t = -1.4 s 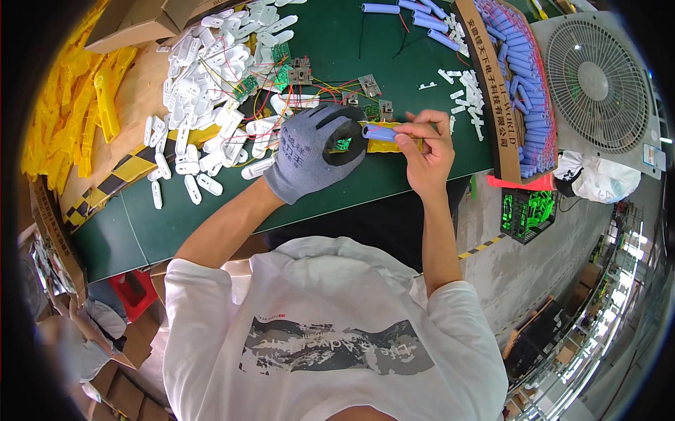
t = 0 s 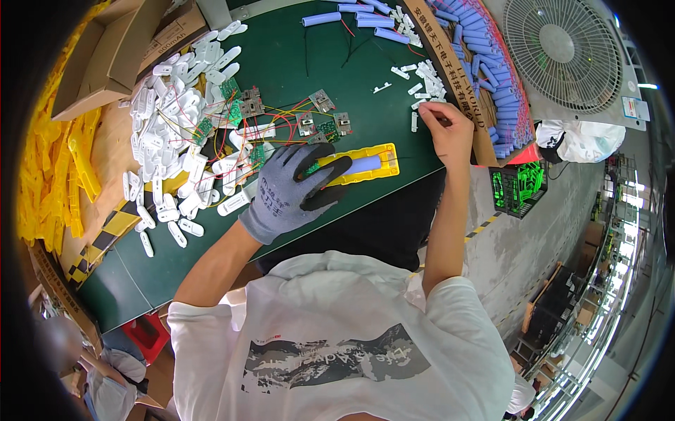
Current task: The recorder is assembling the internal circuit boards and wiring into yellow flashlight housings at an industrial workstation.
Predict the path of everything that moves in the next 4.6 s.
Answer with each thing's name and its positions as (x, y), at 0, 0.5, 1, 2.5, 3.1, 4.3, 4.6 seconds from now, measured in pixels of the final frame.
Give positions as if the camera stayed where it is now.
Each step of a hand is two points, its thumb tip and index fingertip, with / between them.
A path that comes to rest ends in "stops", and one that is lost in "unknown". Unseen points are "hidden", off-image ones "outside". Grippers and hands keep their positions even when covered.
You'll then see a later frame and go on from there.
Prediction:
blue cylindrical battery: (362, 165) (362, 165) (362, 165) (362, 165) (369, 150) outside outside
yellow flashlight housing: (359, 166) (358, 166) (359, 166) (353, 151) (364, 153) outside outside
small white plastic piece: (415, 121) (413, 121) (400, 149) (392, 136) hidden hidden hidden
left hand: (336, 193)/(349, 162) (337, 193)/(348, 161) (340, 195)/(350, 161) (331, 183)/(342, 151) (334, 180)/(346, 162) (100, 148)/(70, 160) (93, 185)/(75, 191)
right hand: (428, 107)/(427, 103) (418, 118)/(419, 113) (408, 153)/(409, 143) (388, 143)/(385, 132) (395, 141)/(389, 128) (345, 39)/(342, 33) (343, 116)/(343, 108)

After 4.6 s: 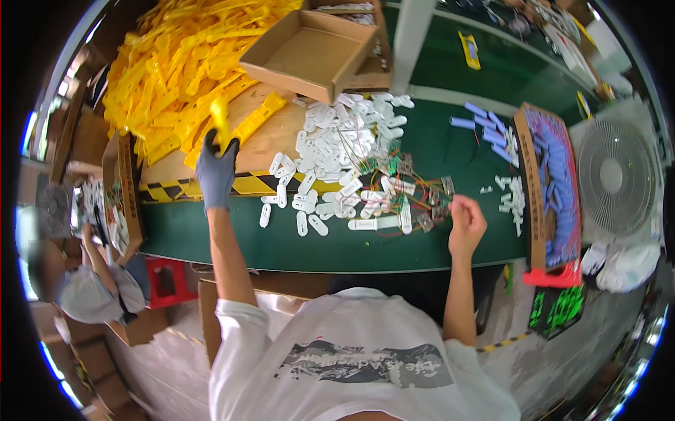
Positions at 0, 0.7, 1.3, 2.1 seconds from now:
yellow flashlight housing: (220, 124) (385, 244) (417, 88) (406, 69)
green circuit board with wires: (445, 202) (443, 220) (511, 133) (468, 112)
left hand: (233, 146)/(209, 138) (390, 268)/(390, 247) (444, 136)/(426, 93) (421, 91)/(413, 73)
right hand: (452, 203)/(454, 197) (439, 227)/(448, 215) (503, 136)/(500, 122) (467, 125)/(464, 114)

